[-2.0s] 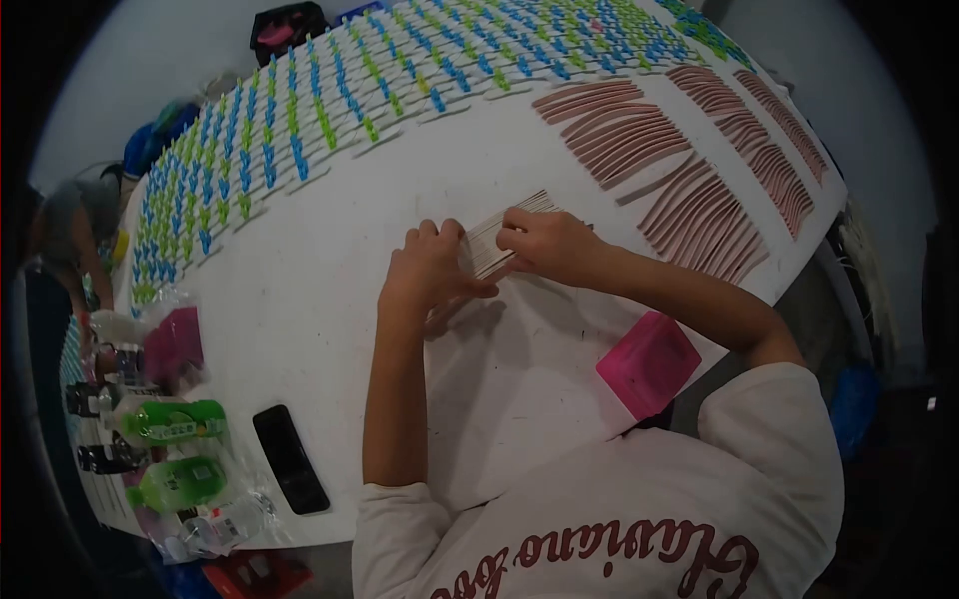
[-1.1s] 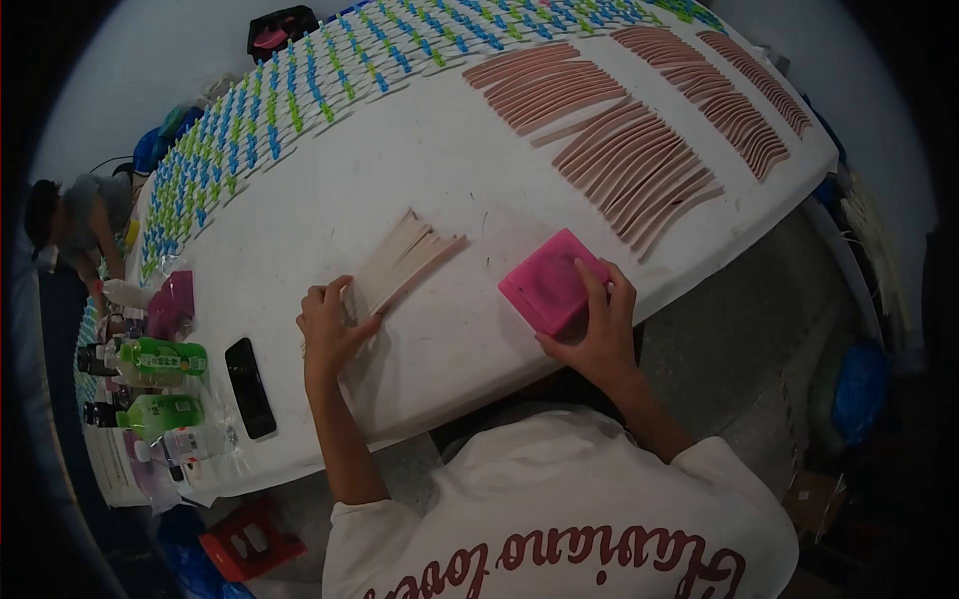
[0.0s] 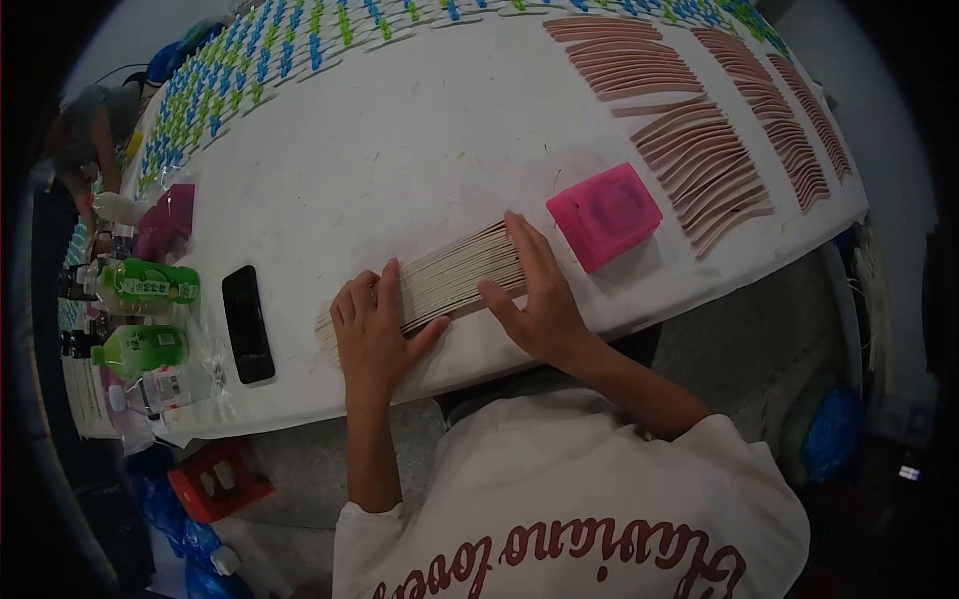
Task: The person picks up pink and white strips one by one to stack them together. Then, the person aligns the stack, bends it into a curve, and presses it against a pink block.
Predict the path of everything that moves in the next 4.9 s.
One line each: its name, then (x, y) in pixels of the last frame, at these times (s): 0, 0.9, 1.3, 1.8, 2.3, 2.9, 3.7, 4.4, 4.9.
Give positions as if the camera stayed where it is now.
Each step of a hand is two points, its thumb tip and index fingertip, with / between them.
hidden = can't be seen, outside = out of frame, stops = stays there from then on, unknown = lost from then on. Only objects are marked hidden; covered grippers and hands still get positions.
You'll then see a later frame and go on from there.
stack of pink and white strips: (432, 285) (430, 285) (415, 293) (411, 296) (418, 291) (411, 291) (404, 251) (407, 257) (407, 263)
left hand: (439, 319)/(388, 262) (440, 317)/(387, 262) (430, 328)/(381, 272) (400, 343)/(343, 281) (397, 335)/(353, 290) (386, 345)/(347, 295) (378, 300)/(334, 268) (384, 300)/(341, 262) (389, 299)/(347, 261)
right hand: (485, 283)/(519, 216) (491, 245)/(515, 192) (468, 309)/(456, 235) (455, 285)/(467, 213) (476, 302)/(455, 234) (470, 304)/(462, 240) (450, 271)/(454, 210) (451, 273)/(456, 217) (451, 297)/(457, 239)

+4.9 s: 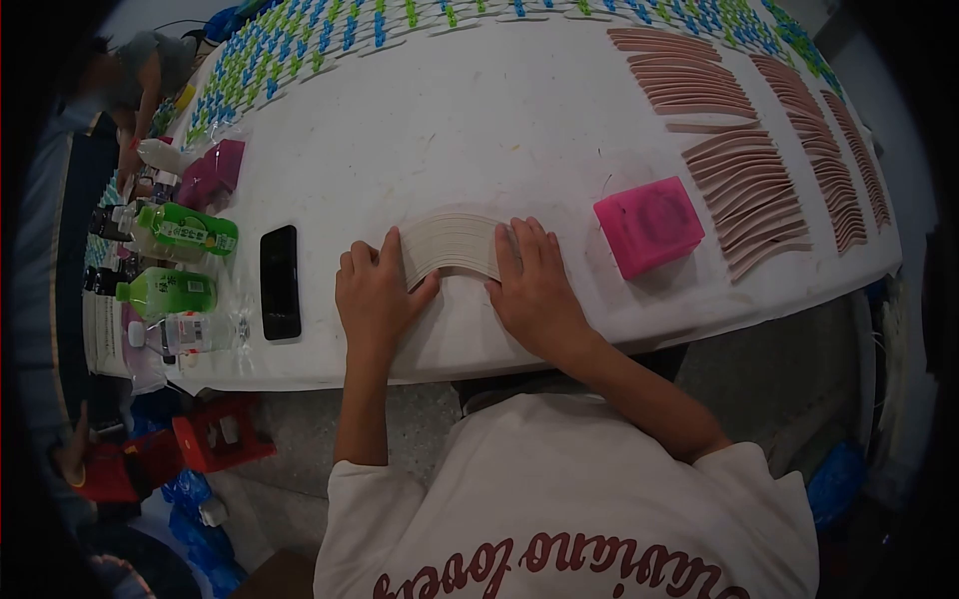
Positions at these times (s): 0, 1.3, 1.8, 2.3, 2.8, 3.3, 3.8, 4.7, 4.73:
stack of pink and white strips: (451, 244) (465, 268) (452, 268) (441, 288) (460, 322) (455, 302) (465, 308) stops
left hand: (427, 277)/(391, 234) (433, 311)/(406, 251) (423, 294)/(406, 243) (415, 316)/(413, 264) (408, 326)/(415, 312) (403, 304)/(407, 284) (414, 312)/(417, 289) (452, 351)/(436, 297) (450, 350)/(438, 297)
right hand: (489, 284)/(503, 227) (509, 302)/(502, 234) (510, 267)/(482, 230) (510, 279)/(471, 258) (525, 322)/(503, 298) (521, 291)/(501, 263) (528, 301)/(507, 270) (512, 342)/(488, 283) (512, 339)/(486, 282)

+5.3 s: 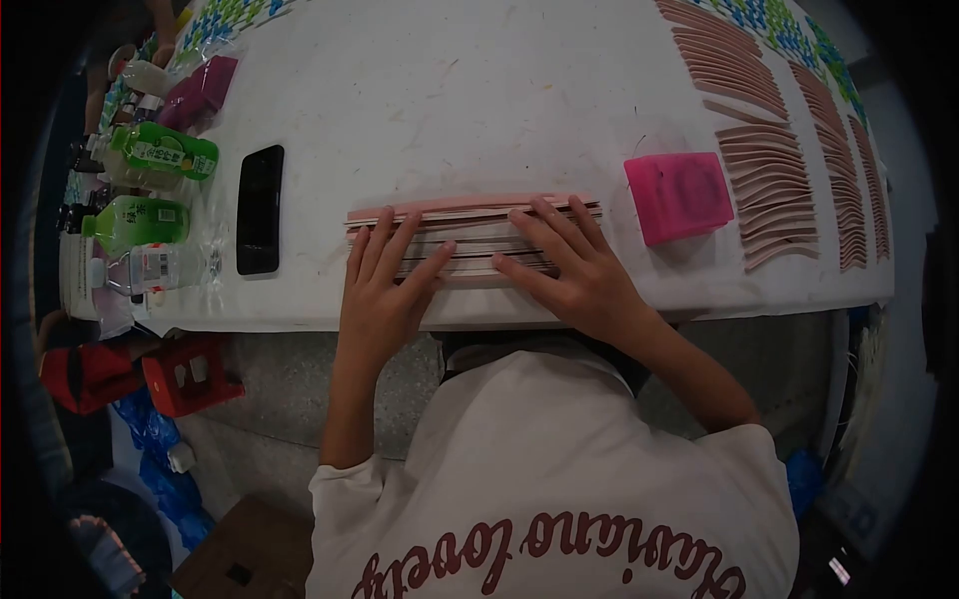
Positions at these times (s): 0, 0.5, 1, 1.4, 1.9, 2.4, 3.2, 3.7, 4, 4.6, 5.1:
left hand: (438, 284)/(449, 244) (443, 284)/(443, 237) (449, 282)/(437, 210) (451, 281)/(442, 217) stops
right hand: (529, 277)/(504, 258) (532, 285)/(526, 274) (525, 227)/(528, 208) (534, 215)/(533, 204) (492, 198)/(495, 189) (493, 201)/(488, 201) (487, 212)/(492, 202) (478, 205)/(485, 200) (481, 200)/(486, 196) (483, 197)/(487, 187) (495, 167)/(493, 162)

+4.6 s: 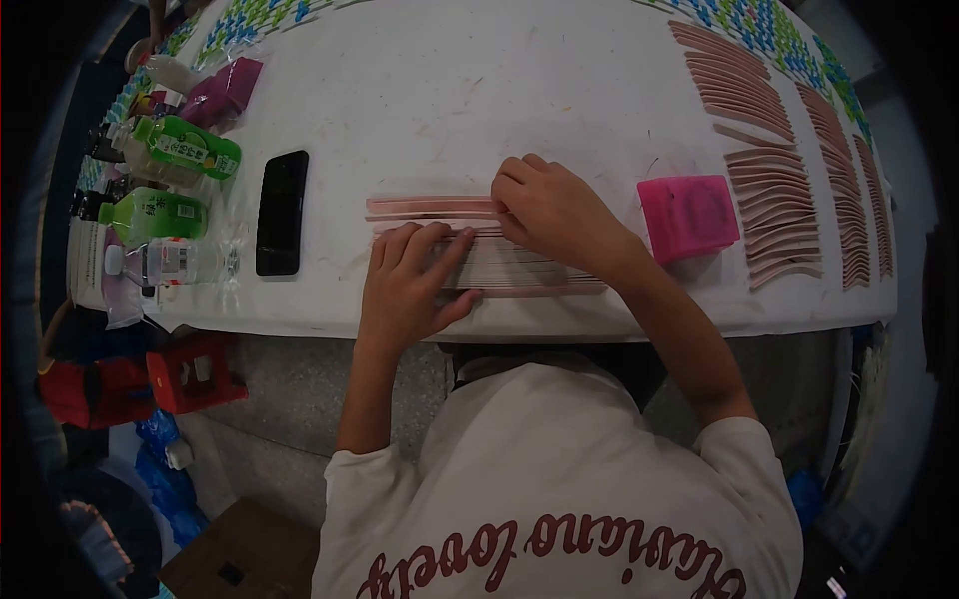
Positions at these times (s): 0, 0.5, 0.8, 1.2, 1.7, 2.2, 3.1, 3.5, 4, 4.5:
right hand: (505, 213)/(509, 203) (518, 185)/(516, 180) (530, 219)/(528, 209) (536, 211)/(535, 203) (535, 211)/(535, 206) (530, 219)/(529, 211) (525, 211)/(528, 199) (530, 221)/(528, 217) (519, 217)/(519, 212) (512, 204)/(510, 202)

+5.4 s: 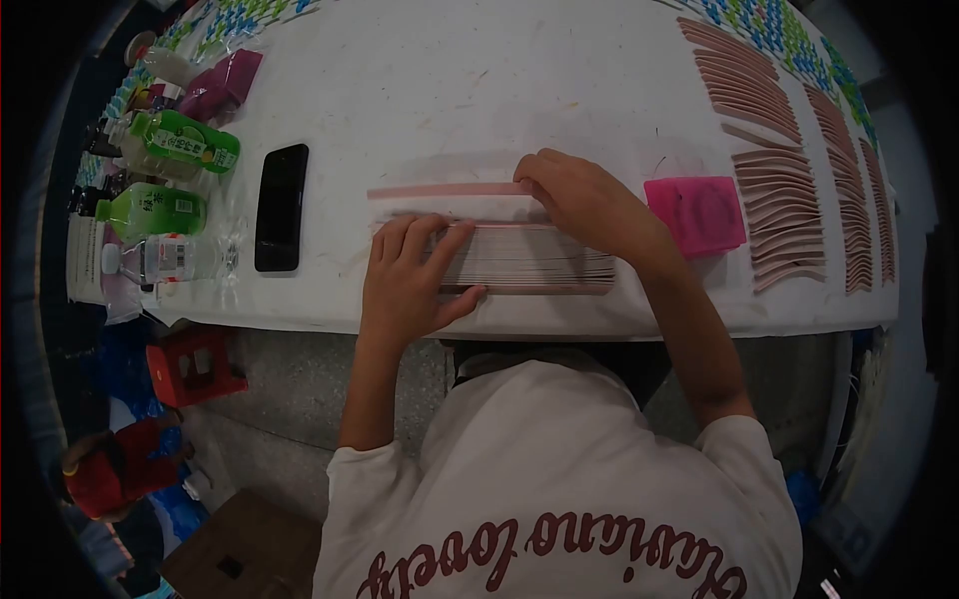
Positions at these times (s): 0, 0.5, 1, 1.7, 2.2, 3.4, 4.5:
single pink strip: (491, 189) (498, 207) (500, 196) (556, 119) (506, 63) (513, 201) (511, 204)
left hand: (476, 285)/(466, 227) (475, 284)/(465, 226) (473, 285)/(466, 223) (474, 287)/(467, 224) (475, 286)/(466, 227) (475, 284)/(458, 209) (474, 284)/(464, 213)
right hand: (534, 186)/(527, 178) (522, 209)/(519, 200) (525, 200)/(523, 185) (589, 98)/(582, 88) (502, 93)/(493, 80) (506, 200)/(497, 186) (509, 198)/(505, 185)

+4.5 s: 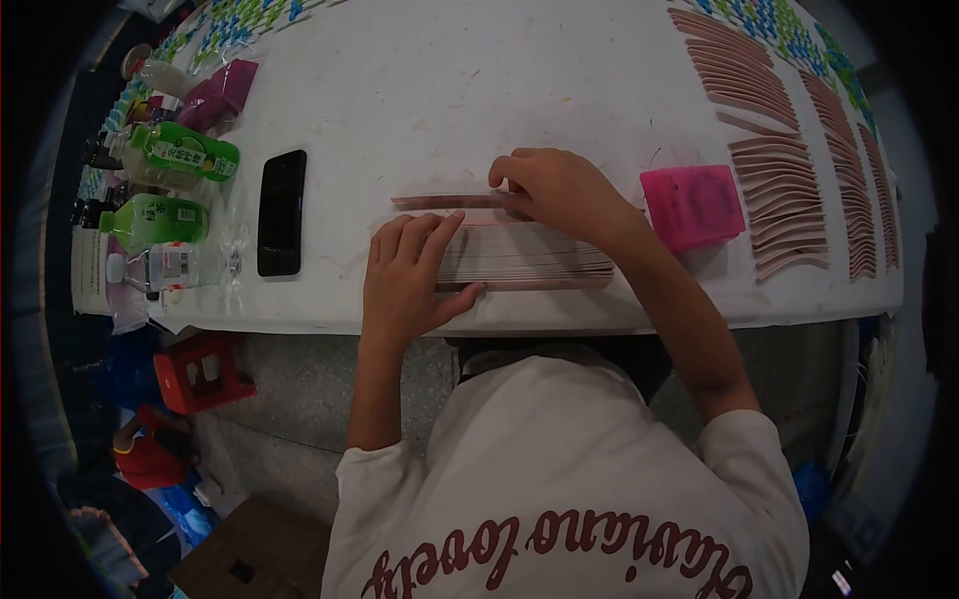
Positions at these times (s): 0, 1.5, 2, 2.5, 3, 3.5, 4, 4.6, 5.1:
stack of pink and white strips: (493, 256) (494, 250) (506, 248) (505, 231) (494, 233) (495, 231) (497, 239) (495, 205) (509, 227)
single pink strip: (506, 201) (490, 212) hidden hidden hidden hidden hidden hidden hidden
left hand: (472, 281)/(460, 211) (473, 281)/(456, 232) (482, 284)/(458, 207) (465, 273)/(442, 197) (444, 274)/(427, 199) (441, 278)/(415, 206) (452, 284)/(419, 215) (454, 248)/(407, 196) (449, 250)/(442, 181)
right hand: (504, 195)/(499, 182) (564, 172)/(558, 163) (584, 219)/(596, 180) (554, 263)/(581, 184) (539, 263)/(570, 180) (539, 265)/(570, 192) (540, 271)/(574, 200) (545, 237)/(566, 170) (557, 253)/(567, 191)

